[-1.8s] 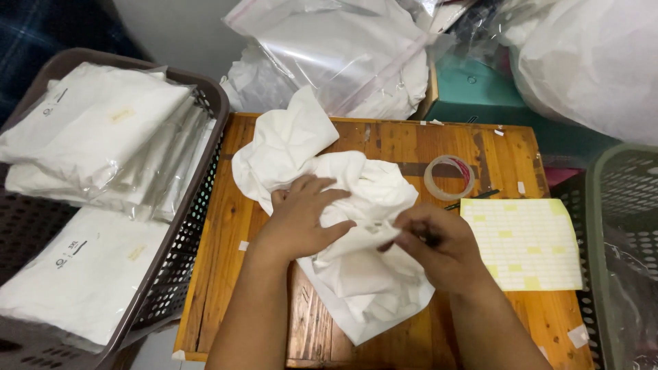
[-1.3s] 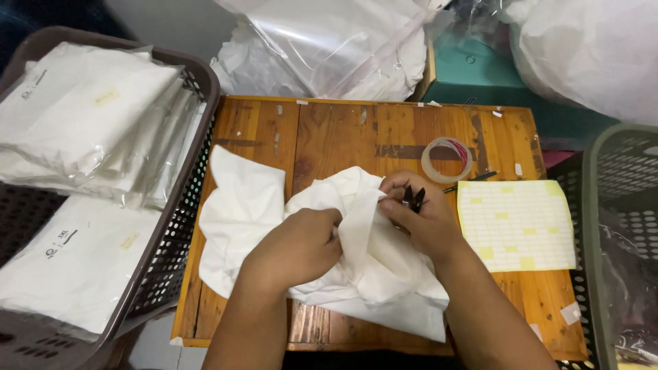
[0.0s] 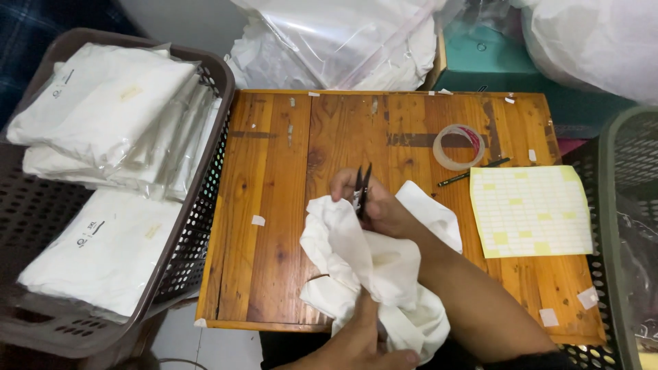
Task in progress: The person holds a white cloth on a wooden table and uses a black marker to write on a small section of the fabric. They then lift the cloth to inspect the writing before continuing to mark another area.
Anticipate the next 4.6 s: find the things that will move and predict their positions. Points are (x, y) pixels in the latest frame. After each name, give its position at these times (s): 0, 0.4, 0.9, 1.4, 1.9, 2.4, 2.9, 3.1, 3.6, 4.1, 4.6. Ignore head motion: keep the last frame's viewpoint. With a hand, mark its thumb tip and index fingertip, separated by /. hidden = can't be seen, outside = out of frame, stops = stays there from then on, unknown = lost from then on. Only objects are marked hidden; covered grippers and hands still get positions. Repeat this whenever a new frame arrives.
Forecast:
white cloth garment: (375, 272) (387, 268) (371, 266) (356, 240) (347, 223) (351, 222) (356, 226) (353, 220) (357, 226) (360, 220) (359, 217)
black thread snips: (361, 195) (418, 185) (411, 187) (405, 190) (399, 192) (420, 187) (431, 200) (421, 208) (436, 193) (449, 216) (445, 221)
left hand: (417, 352)/(379, 261) (383, 219)/(379, 170) (347, 214)/(354, 203) (325, 183)/(328, 172) (327, 178)/(322, 173) (324, 195)/(339, 171) (354, 203)/(349, 186) (383, 237)/(374, 196) (347, 199)/(347, 190) (351, 205)/(363, 204) (378, 225)/(372, 196)
right hand: (372, 209)/(338, 200) (425, 214)/(383, 177) (375, 269)/(400, 219) (390, 171)/(387, 169) (351, 212)/(365, 172) (392, 191)/(387, 195) (399, 225)/(401, 198) (382, 231)/(385, 202) (399, 212)/(399, 183) (411, 215)/(420, 222) (412, 204)/(418, 214)

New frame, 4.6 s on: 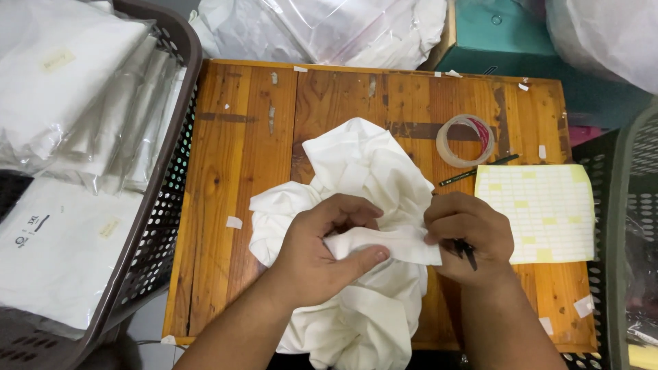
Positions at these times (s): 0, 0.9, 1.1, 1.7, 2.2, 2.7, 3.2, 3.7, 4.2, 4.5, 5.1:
white cloth garment: (360, 241) (359, 233) (359, 236) (351, 234) (347, 236) stops
black thread snips: (464, 251) (456, 233) (456, 232) (432, 233) (410, 248) (402, 243) (396, 239) stops
left hand: (384, 254)/(376, 216) (366, 234)/(368, 213) (384, 248)/(377, 223) (372, 238)/(375, 236) (378, 243)/(378, 236) (375, 243)/(378, 238) (374, 241)/(377, 242) (374, 243)/(378, 238) (373, 243)/(375, 243) (372, 241)/(365, 246) (372, 242)/(367, 244)
right hand: (424, 225)/(431, 239) (401, 238)/(407, 217) (408, 242)/(416, 215) (418, 247)/(435, 206) (399, 259)/(417, 235) (394, 252)/(407, 232) (390, 248)/(406, 232) stops

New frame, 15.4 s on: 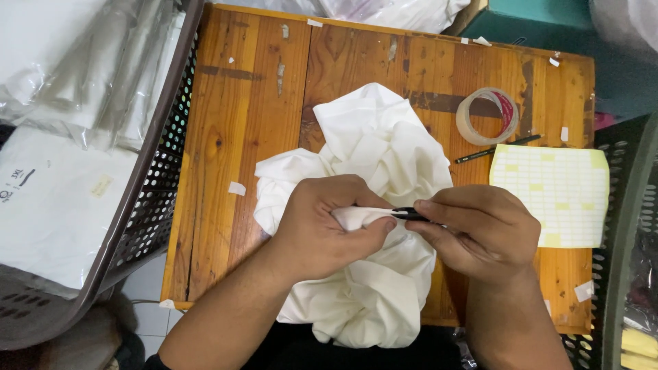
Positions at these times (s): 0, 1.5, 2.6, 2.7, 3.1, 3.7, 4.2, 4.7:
right hand: (407, 223)/(428, 208) (410, 224)/(428, 204) (408, 212)/(414, 208) stops

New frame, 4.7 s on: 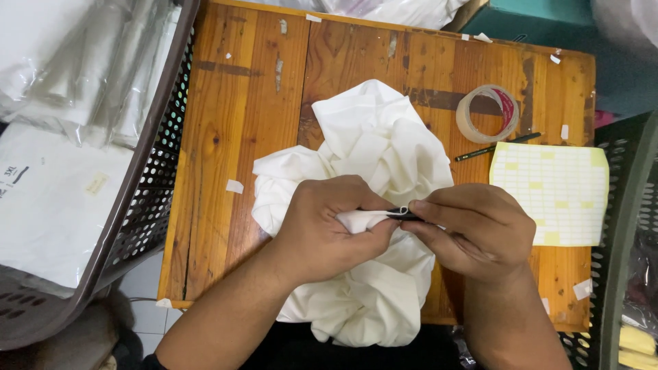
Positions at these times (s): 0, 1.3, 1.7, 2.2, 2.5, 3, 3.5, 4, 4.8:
right hand: (407, 214)/(415, 207) (415, 219)/(435, 207) (411, 223)/(431, 205) (412, 225)/(429, 207) (411, 225)/(428, 209) (412, 224)/(429, 208) (408, 227)/(424, 207) (408, 226)/(424, 210) (415, 226)/(431, 207)

